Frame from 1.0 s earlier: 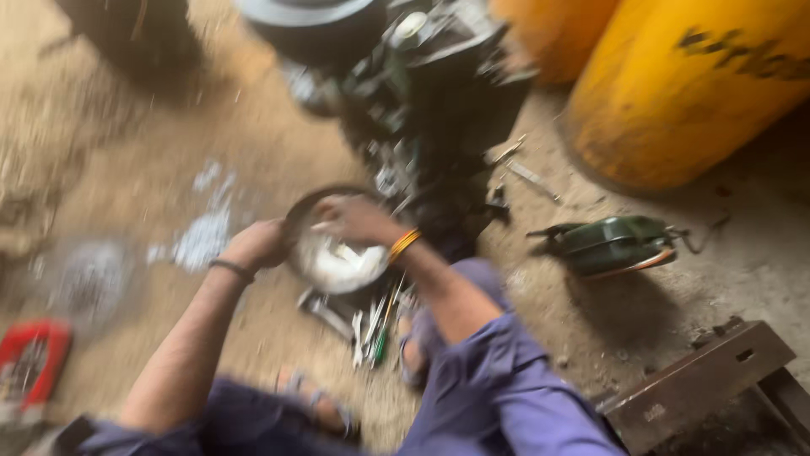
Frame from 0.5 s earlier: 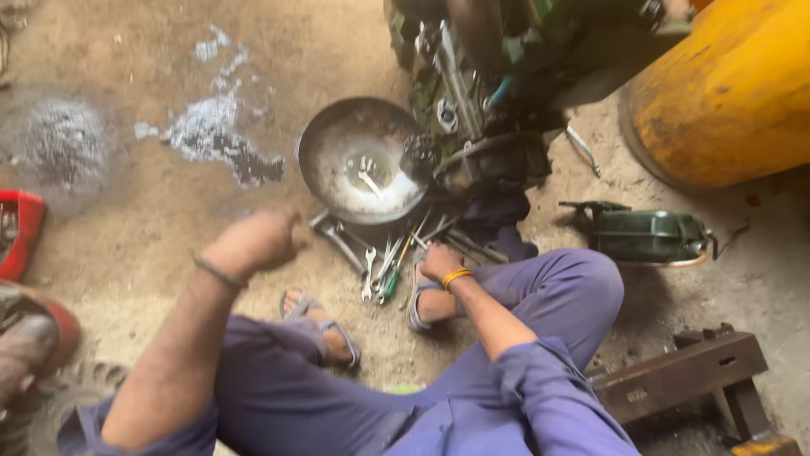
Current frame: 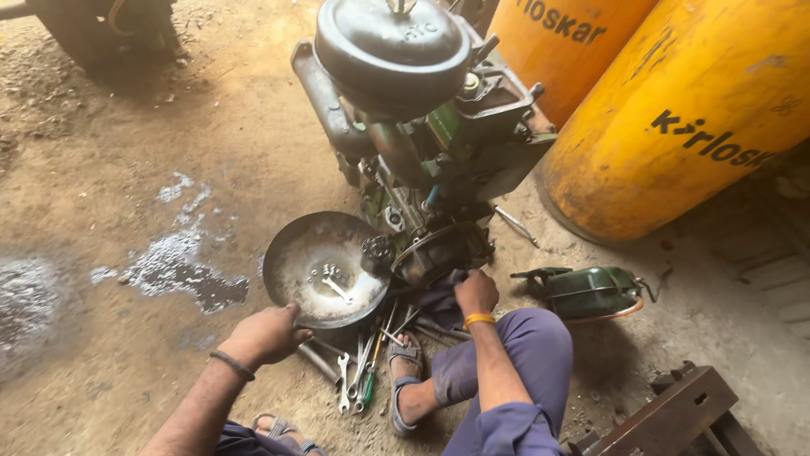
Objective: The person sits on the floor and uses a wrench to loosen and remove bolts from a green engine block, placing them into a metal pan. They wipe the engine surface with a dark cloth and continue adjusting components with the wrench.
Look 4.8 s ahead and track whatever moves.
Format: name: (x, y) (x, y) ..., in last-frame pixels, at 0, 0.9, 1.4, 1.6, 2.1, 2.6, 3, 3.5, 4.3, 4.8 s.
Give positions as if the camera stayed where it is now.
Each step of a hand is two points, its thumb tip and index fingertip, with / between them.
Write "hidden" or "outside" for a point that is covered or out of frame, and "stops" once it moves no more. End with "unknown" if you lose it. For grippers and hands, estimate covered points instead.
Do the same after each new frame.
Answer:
dark blue cloth: (442, 299) (397, 268) (388, 288) (377, 276) (310, 287) (370, 326) (400, 297) (364, 310) (354, 308) (387, 310)
left hand: (307, 334)/(296, 318) (413, 314)/(411, 278) (417, 309)/(389, 287) (359, 292)/(347, 287) (358, 286)/(366, 255) (367, 285)/(350, 270) (418, 316)/(390, 284) (359, 309)/(341, 291) (353, 267)/(391, 250) (438, 328)/(406, 321)
right hand: (457, 276)/(465, 271) (407, 266)/(385, 261) (361, 282)/(340, 277) (355, 285)/(353, 278) (364, 291)/(358, 280) (352, 306)/(354, 278) (392, 277)/(369, 263) (359, 291)/(339, 293) (379, 278)/(387, 256) (387, 277)/(367, 275)

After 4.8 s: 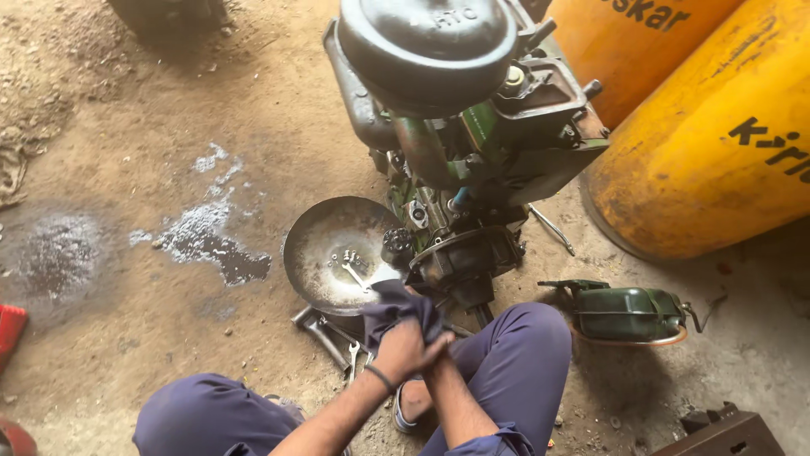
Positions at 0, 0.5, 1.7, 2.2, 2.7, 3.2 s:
dark blue cloth: (400, 314) (376, 304) (388, 308) (532, 293) (487, 326) (473, 317)
left hand: (452, 338)/(420, 324) (372, 271)/(371, 281) (341, 266)/(371, 267) (305, 295)/(320, 283) (276, 369)/(276, 357) (310, 433)/(292, 413)
right hand: (404, 279)/(384, 273) (391, 283)/(350, 277) (414, 293)/(412, 284) (552, 247)/(538, 238) (517, 290)/(533, 284) (472, 330)/(490, 333)

